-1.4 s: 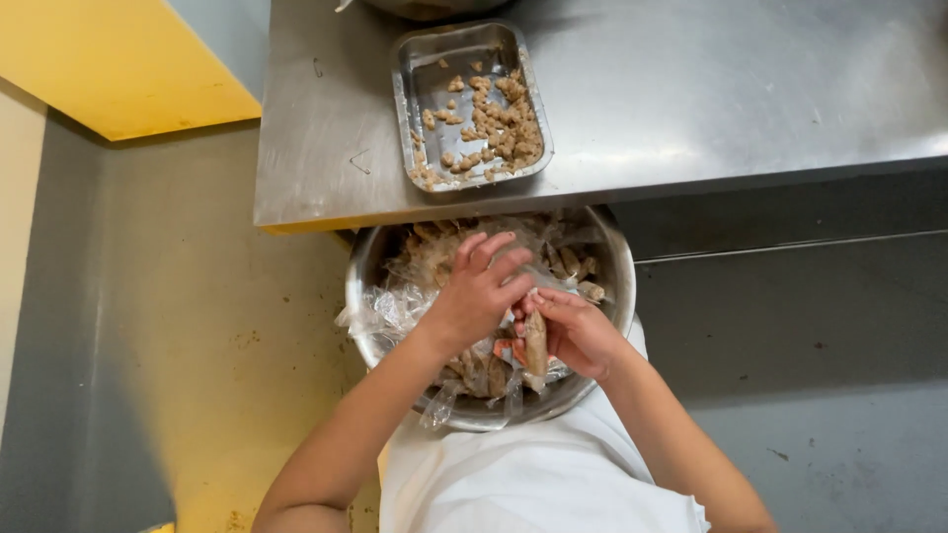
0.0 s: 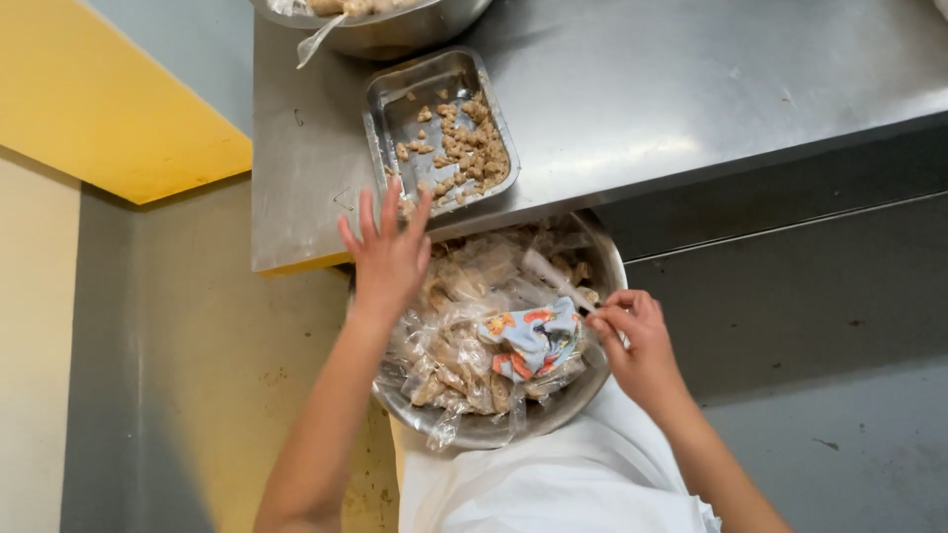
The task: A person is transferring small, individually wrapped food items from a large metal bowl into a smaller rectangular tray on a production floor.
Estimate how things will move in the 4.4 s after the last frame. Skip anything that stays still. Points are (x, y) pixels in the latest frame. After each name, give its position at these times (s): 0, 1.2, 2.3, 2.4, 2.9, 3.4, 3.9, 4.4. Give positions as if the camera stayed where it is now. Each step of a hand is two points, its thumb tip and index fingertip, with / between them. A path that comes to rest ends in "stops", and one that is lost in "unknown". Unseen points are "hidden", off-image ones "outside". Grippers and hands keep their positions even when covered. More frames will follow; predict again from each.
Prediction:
light blue floral cloth: (529, 339) (529, 339) (529, 339) (529, 339) (535, 367) (487, 338) (426, 315) (426, 315)
plastic-wrapped sausage: (604, 329) (532, 344) (542, 354) (539, 363) (550, 353) (527, 358) (424, 39) hidden
left hand: (416, 238)/(429, 195) (519, 319)/(528, 330) (537, 338)/(538, 336) (529, 317)/(533, 313) (553, 348)/(548, 332) (476, 324)/(465, 293) (458, 159)/(426, 91) (559, 259)/(568, 263)
right hand: (596, 320)/(589, 324) (534, 344)/(529, 332) (544, 344)/(540, 351) (546, 338)/(536, 338) (550, 345)/(544, 350) (534, 339)/(529, 342) (581, 266)/(575, 254) (571, 264)/(555, 258)

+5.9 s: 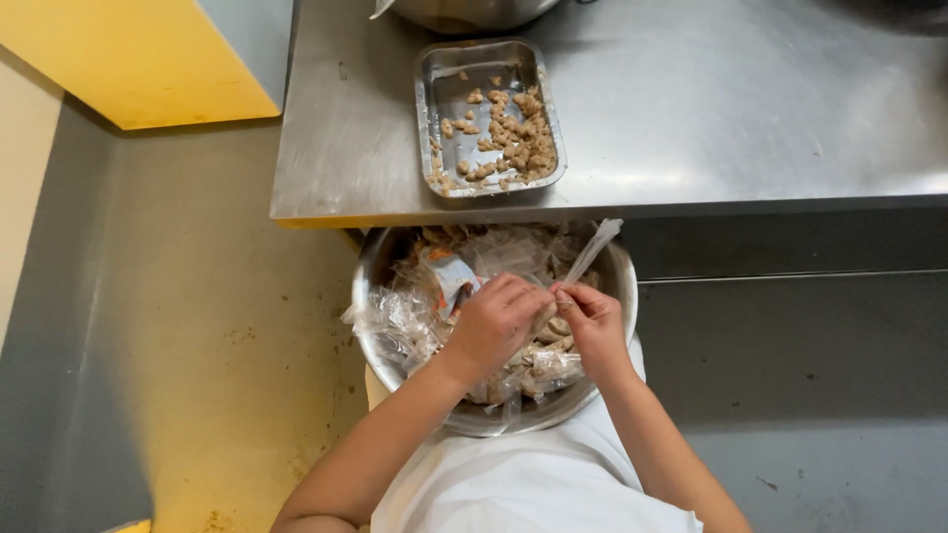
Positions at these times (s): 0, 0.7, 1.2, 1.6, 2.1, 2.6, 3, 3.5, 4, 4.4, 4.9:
light blue floral cloth: (453, 283) (453, 283) (453, 283) (453, 283) (453, 283) (453, 283) (453, 283) (536, 340) (490, 290) (524, 306) (524, 306)
plastic-wrapped sausage: (542, 317) (569, 316) (545, 329) (540, 345) (537, 360) (533, 373) (525, 365) (523, 355) (529, 312) outside hidden
left hand: (545, 301)/(558, 300) (414, 184)/(417, 183) (556, 301)/(562, 309) (543, 305)/(551, 311) (533, 343)/(532, 341) (524, 342)/(526, 340) (491, 292)/(495, 288) (521, 326)/(527, 342) (540, 337)/(534, 288) (532, 159)/(536, 98) (590, 290)/(589, 306)
right hand: (555, 292)/(551, 289) (556, 298)/(552, 299) (545, 309)/(551, 323) (538, 330)/(538, 321) (539, 337)/(537, 326) (527, 347)/(528, 340) (525, 337)/(513, 341) (522, 349)/(522, 359) (547, 293)/(530, 288) (550, 291)/(556, 289) (571, 340)/(558, 320)

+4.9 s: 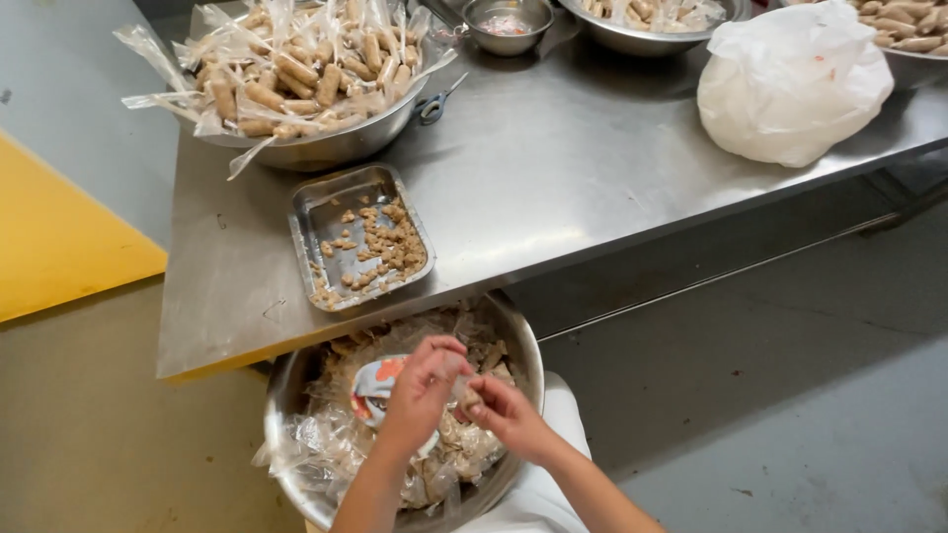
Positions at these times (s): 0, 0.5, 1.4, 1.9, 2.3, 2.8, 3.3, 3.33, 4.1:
plastic-wrapped sausage: (465, 397) (454, 423) (816, 233) (515, 326) (472, 367) (475, 376) (466, 394) (461, 405) (465, 427)
left hand: (465, 358)/(473, 372) (449, 409)/(458, 429) (276, 358)/(267, 343) (414, 351)/(431, 347) (436, 336)/(448, 336) (291, 280)/(293, 289) (444, 388)/(434, 373) (444, 387)/(441, 377) (450, 409)/(453, 401)
right hand: (472, 409)/(459, 392) (456, 424)/(442, 431) (870, 230)/(859, 232) (545, 293)/(535, 300) (492, 322)/(486, 340) (482, 348)/(474, 365) (473, 390)/(471, 396) (468, 393)/(467, 399) (469, 404)/(466, 401)

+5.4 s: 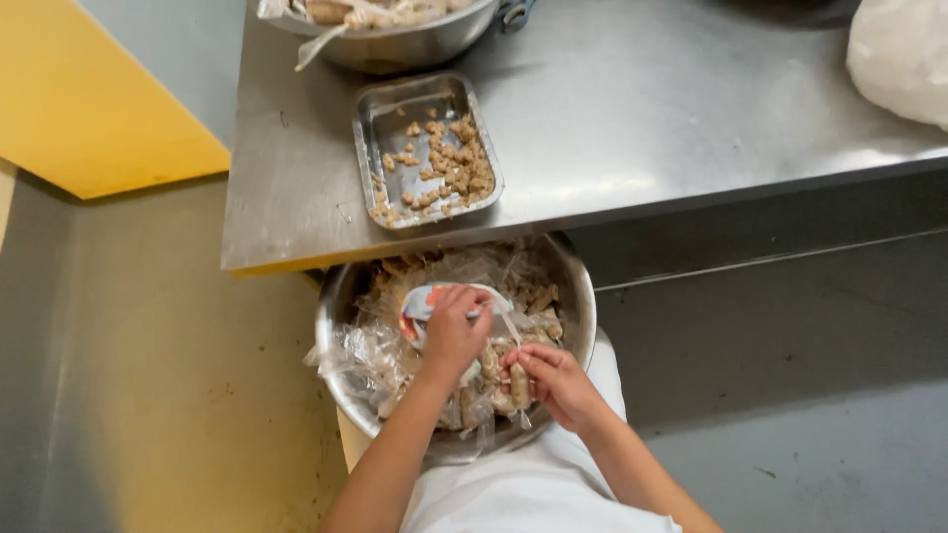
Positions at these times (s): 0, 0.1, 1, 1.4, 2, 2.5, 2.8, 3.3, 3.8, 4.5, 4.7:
light blue floral cloth: (438, 308) (456, 324) stops
plastic-wrapped sausage: (520, 383) (533, 376) (512, 347) (446, 83) hidden hidden hidden hidden hidden hidden hidden
plastic-wrapped sausage: hidden hidden hidden hidden hidden hidden hidden (526, 351) (498, 337) (556, 313) (544, 325)
left hand: (490, 309)/(489, 303) (475, 322)/(471, 317) (523, 358)/(490, 301) (467, 197)/(455, 156) (509, 303)/(414, 236) (512, 349)/(511, 320) (511, 349)/(512, 325) (535, 323)/(529, 322) (502, 319)/(511, 342) (346, 253)/(348, 242) (406, 273)/(414, 273)
right hand: (515, 352)/(505, 355) (533, 347)/(521, 347) (533, 330)/(519, 321) (547, 311)/(548, 306) (659, 244)/(709, 236) (536, 321)/(540, 309) (535, 311)/(535, 305) (536, 330)/(533, 308) (512, 339)/(507, 355) (579, 287)/(569, 290) (567, 292)/(558, 298)

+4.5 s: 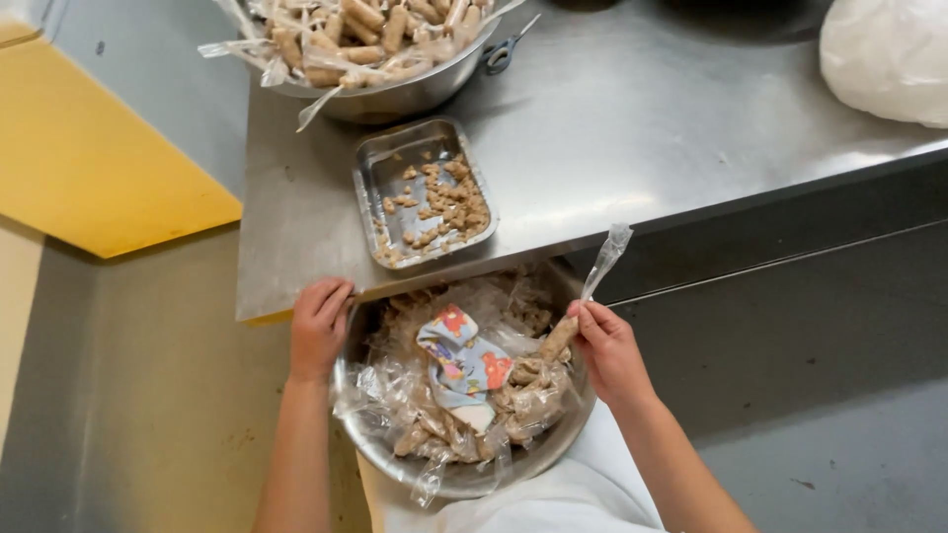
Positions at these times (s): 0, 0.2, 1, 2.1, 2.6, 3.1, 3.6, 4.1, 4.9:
light blue floral cloth: (464, 364) (464, 364) (464, 364) (464, 364) (464, 364) (464, 364) (464, 364) (466, 365) (500, 396)
plastic-wrapped sausage: (558, 338) (547, 351) (547, 371) (530, 402) (530, 391) (518, 414) (518, 409) (519, 405) (493, 316)
left hand: (352, 295)/(353, 285) (409, 311)/(417, 310) (363, 264)/(345, 244) (498, 363)/(508, 379) (523, 385)/(528, 368) (512, 397)/(507, 400) (509, 397)/(511, 398) (458, 346)/(459, 339) (498, 341)/(500, 327)
right hand: (578, 310)/(569, 314) (567, 316)/(558, 323) (557, 351)/(545, 362) (539, 372)/(533, 375) (532, 375)/(527, 373) (517, 398)/(527, 391) (519, 395)/(514, 382) (510, 381)/(501, 382) (566, 345)/(555, 311)

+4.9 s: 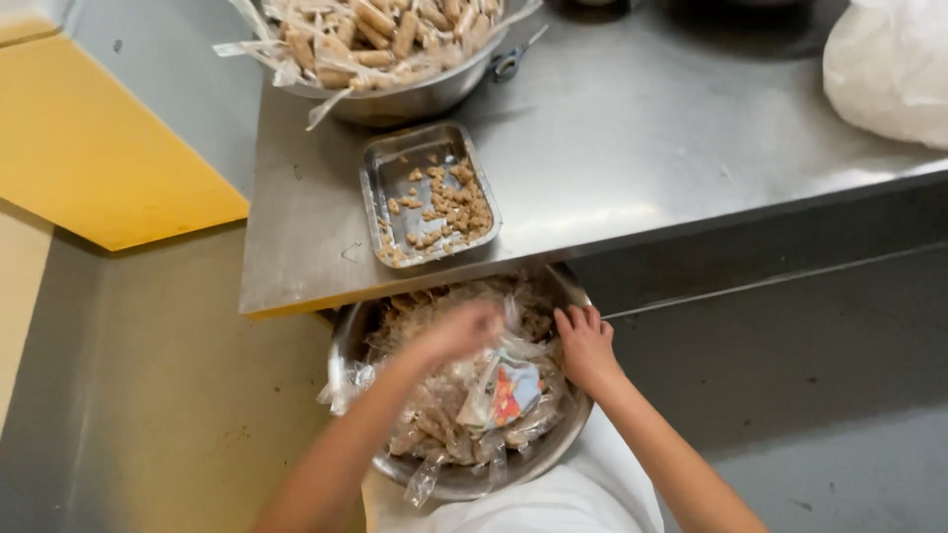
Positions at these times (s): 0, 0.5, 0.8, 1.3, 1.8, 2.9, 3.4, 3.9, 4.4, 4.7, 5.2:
plastic-wrapped sausage: hidden (549, 344) (505, 368) (513, 396) (515, 353) (524, 359) (495, 378) (509, 400) (514, 413) (528, 409) (544, 417)
left hand: (500, 340)/(503, 327) (536, 337)/(543, 344) (506, 321)/(515, 340) (373, 271)/(351, 240) (425, 315)/(437, 305) (494, 349)/(474, 304) (481, 340)/(492, 353) (500, 384)/(495, 388) (503, 396)/(507, 388) (521, 398)/(524, 393) (507, 377)/(499, 358)
right hand: (568, 349)/(558, 315) (566, 321)/(552, 317) (514, 365)/(508, 378) (511, 397)/(507, 410) (539, 329)/(536, 330) (516, 352)/(516, 357) (509, 357)/(507, 351) (507, 382)/(503, 380) (509, 396)/(515, 380) (522, 393)/(516, 387) (536, 388)/(528, 394)

